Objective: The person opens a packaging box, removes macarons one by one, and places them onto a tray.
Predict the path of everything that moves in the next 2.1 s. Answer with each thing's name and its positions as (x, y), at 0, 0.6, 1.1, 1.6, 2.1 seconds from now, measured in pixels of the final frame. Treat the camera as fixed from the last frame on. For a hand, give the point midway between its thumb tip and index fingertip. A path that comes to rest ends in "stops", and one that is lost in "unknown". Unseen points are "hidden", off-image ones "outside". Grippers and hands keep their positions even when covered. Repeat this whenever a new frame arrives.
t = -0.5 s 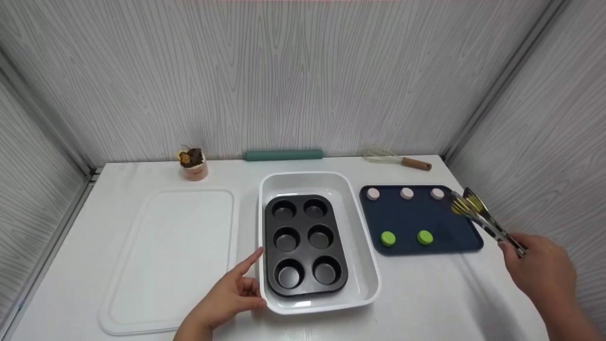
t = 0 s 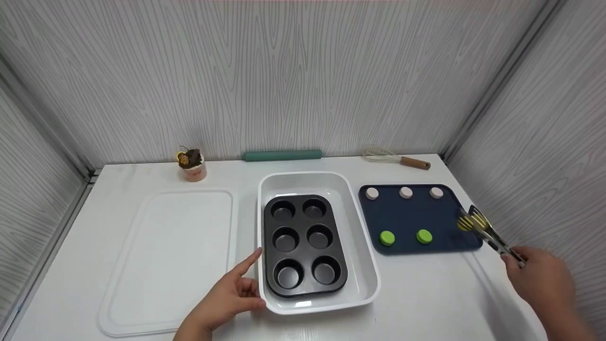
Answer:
metal tongs: (491, 236) (484, 245) (485, 246) (480, 253) (475, 260)
yellow macaron: (470, 222) (463, 232) (458, 235) stops
right hand: (503, 248) (495, 255) (496, 257) (492, 262) (481, 277)

